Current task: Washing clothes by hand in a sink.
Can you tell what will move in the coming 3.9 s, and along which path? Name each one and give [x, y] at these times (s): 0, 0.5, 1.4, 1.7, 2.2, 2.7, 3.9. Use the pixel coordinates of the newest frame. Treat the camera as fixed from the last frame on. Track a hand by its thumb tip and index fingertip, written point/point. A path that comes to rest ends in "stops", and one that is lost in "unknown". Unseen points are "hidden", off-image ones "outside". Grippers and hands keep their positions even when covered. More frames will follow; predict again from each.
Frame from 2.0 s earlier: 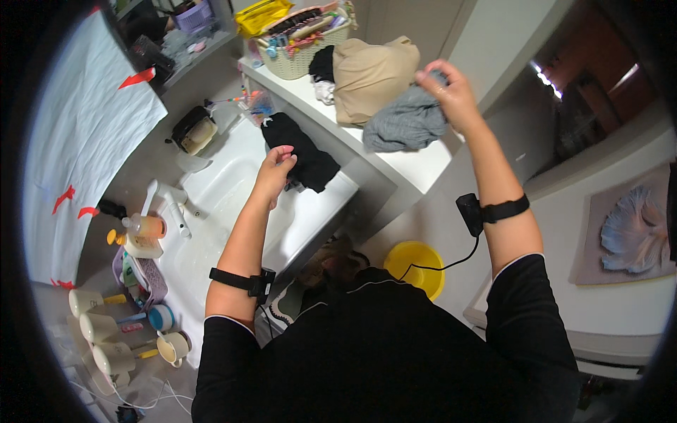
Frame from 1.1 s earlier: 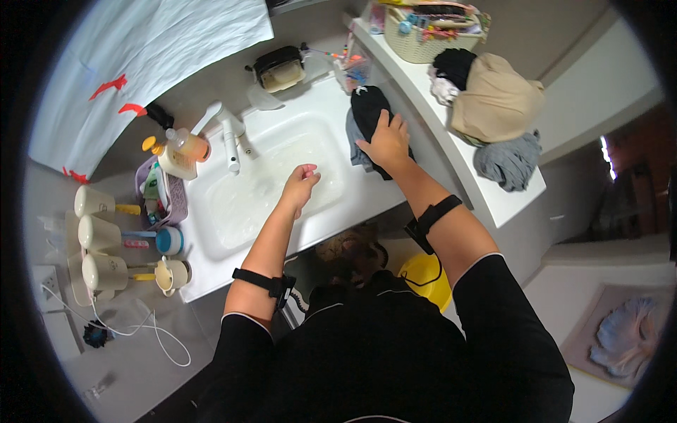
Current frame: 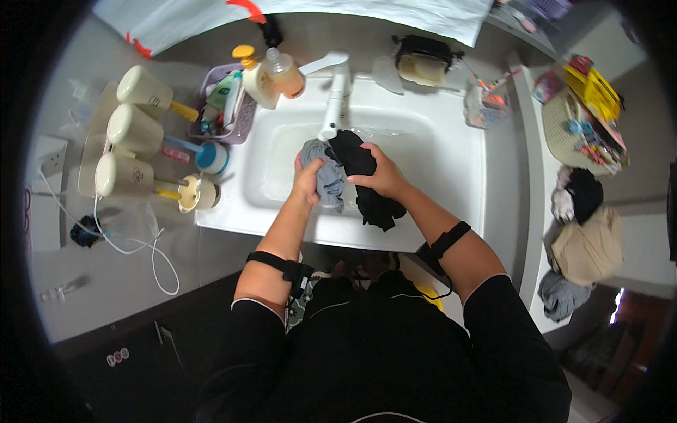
black garment: [365, 177] [308, 161] [292, 138] stops
blue-gray garment: [326, 172] [270, 181] [292, 171] [351, 163] [367, 173] [358, 178] [361, 171]
left hand: [326, 157]/[308, 147] [272, 187]/[250, 167] [284, 181]/[284, 141] [336, 178]/[339, 145] [333, 179]/[352, 162] [339, 184]/[349, 158] [339, 167]/[334, 146]
right hand: [353, 175]/[365, 142] [307, 160]/[318, 134] [318, 165]/[318, 148] [378, 154]/[386, 143] [400, 161]/[402, 154] [364, 187]/[364, 159] [372, 165]/[385, 143]

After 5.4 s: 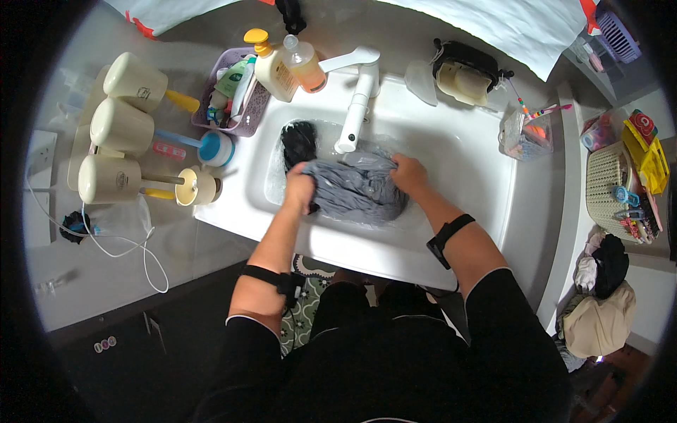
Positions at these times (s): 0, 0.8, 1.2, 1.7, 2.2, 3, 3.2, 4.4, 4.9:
blue-gray garment: [355, 188] [333, 183] [352, 175] [335, 176] [325, 175] [341, 171] [335, 177] [342, 177] [336, 176]
left hand: [311, 178]/[318, 163] [362, 206]/[363, 169] [337, 172]/[335, 156] [354, 188]/[360, 171] [347, 155]/[349, 158] [352, 180]/[341, 158] [348, 193]/[351, 167] [356, 179]/[350, 166] [356, 154]/[364, 164]
right hand: [393, 169]/[395, 152] [394, 188]/[399, 173] [416, 170]/[429, 158] [384, 200]/[386, 170] [366, 176]/[365, 166] [392, 172]/[403, 160] [378, 188]/[387, 163] [390, 179]/[403, 160] [375, 174]/[381, 161]

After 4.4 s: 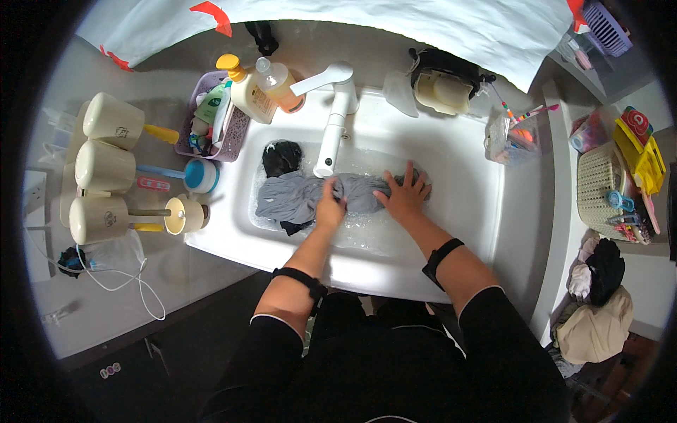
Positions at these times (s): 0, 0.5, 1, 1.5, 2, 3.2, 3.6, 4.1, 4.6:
blue-gray garment: [328, 195] [322, 194] [318, 199] [338, 198] [338, 202] [358, 190] [343, 195] [366, 193] [359, 196]
left hand: [343, 196]/[336, 182] [340, 171]/[349, 180] [346, 179]/[356, 185] [325, 210]/[326, 194] [318, 213]/[317, 188] [329, 191]/[330, 173] [352, 178]/[362, 179] [327, 176]/[314, 168] [338, 213]/[343, 188]
right hand: [377, 194]/[389, 173] [361, 190]/[366, 175] [346, 183]/[358, 190] [357, 214]/[350, 180] [372, 213]/[363, 202] [369, 190]/[373, 175] [327, 207]/[337, 198] [378, 173]/[400, 150] [370, 194]/[385, 164]

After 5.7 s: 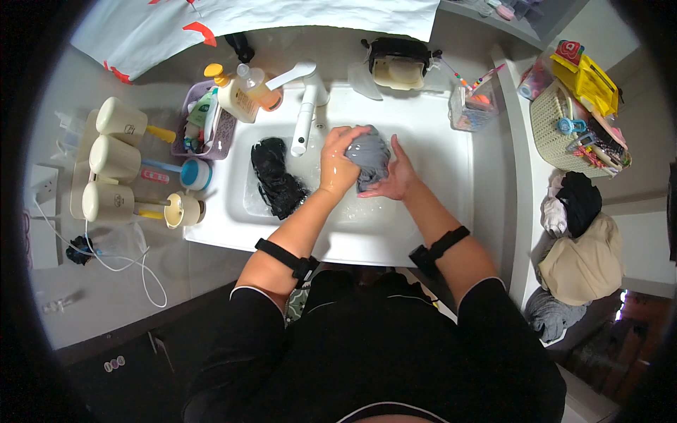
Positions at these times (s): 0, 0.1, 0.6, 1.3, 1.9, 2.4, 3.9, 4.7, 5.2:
black garment: [276, 178] [276, 178] [276, 178] [276, 178] [276, 178] [276, 178] [276, 178] [268, 180] [245, 186]
blue-gray garment: [369, 158] [372, 159] [349, 167] [344, 170] [335, 182] [335, 181] [462, 176] stops
left hand: [356, 148]/[357, 124] [364, 158]/[370, 138] [333, 167]/[325, 151] [333, 172]/[346, 179] [318, 157]/[342, 158] [350, 162]/[348, 175] [321, 179]/[322, 176] [258, 211]/[257, 200] [270, 197]/[250, 176]
right hand: [392, 141]/[374, 151] [379, 137]/[357, 138] [364, 141]/[355, 140] [348, 141]/[347, 140] [337, 168]/[342, 161] [320, 213]/[321, 214] [387, 189]/[395, 166] [288, 203]/[296, 178] [269, 170]/[262, 146]

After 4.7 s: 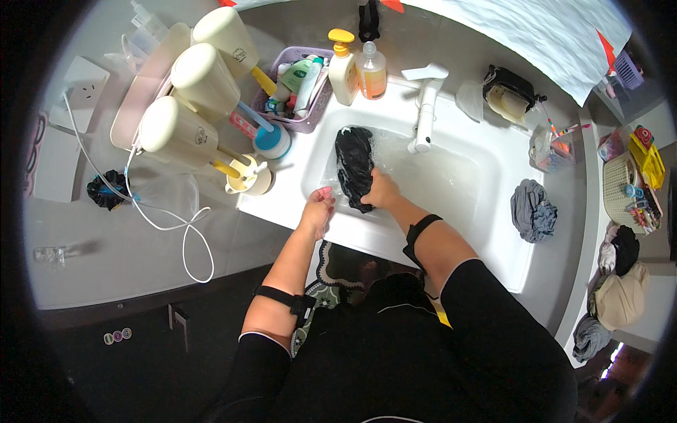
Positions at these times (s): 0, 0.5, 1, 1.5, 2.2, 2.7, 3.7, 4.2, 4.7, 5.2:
black garment: [354, 167] [367, 168] [388, 160] [407, 184] [413, 187] [422, 199] [414, 191] [440, 192] [424, 188] [405, 183]
left hand: [333, 196]/[332, 184] [351, 185]/[331, 158] [353, 153]/[350, 144] [355, 173]/[354, 153] [382, 180]/[383, 165] [358, 183]/[349, 172] [400, 176]/[379, 151] [399, 157]/[412, 167] [385, 158]/[373, 141] [359, 182]/[337, 172]
right hand: [364, 196]/[376, 173] [382, 157]/[382, 131] [430, 182]/[432, 156] [471, 199]/[461, 189] [419, 210]/[426, 183] [448, 197]/[442, 196] [421, 189]/[425, 170] [399, 168]/[408, 171] [441, 175]/[455, 157] [413, 213]/[413, 177]

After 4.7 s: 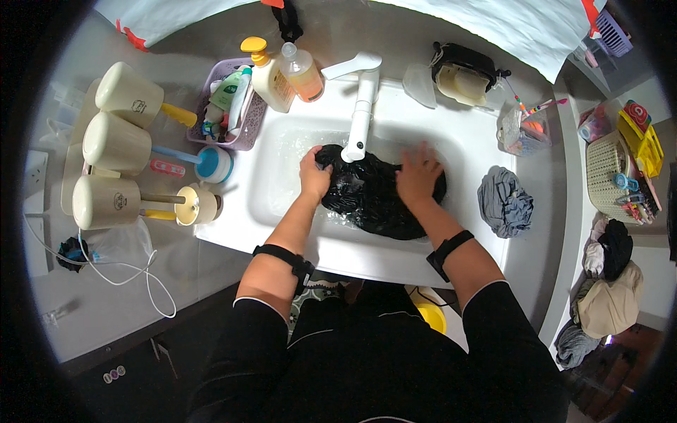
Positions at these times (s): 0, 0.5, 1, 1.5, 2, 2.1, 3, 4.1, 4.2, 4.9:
black garment: [371, 194] [355, 190] [358, 192] [348, 184] [351, 189] [350, 190] [347, 186] [352, 178] [350, 180] [350, 190]
left hand: [333, 163]/[319, 146] [312, 190]/[290, 182] [343, 158]/[356, 161] [311, 164]/[299, 167] [304, 192]/[297, 189] [304, 197]/[296, 194] [286, 187]/[278, 188] [315, 216]/[314, 194] [310, 204]/[305, 185] [330, 217]/[328, 172]
right hand: [397, 172]/[410, 150] [370, 217]/[366, 178] [358, 194]/[352, 181] [382, 186]/[388, 154] [381, 182]/[389, 170] [375, 183]/[385, 172] [400, 154]/[401, 153] [349, 207]/[350, 166] [358, 206]/[354, 167] [370, 198]/[367, 179]

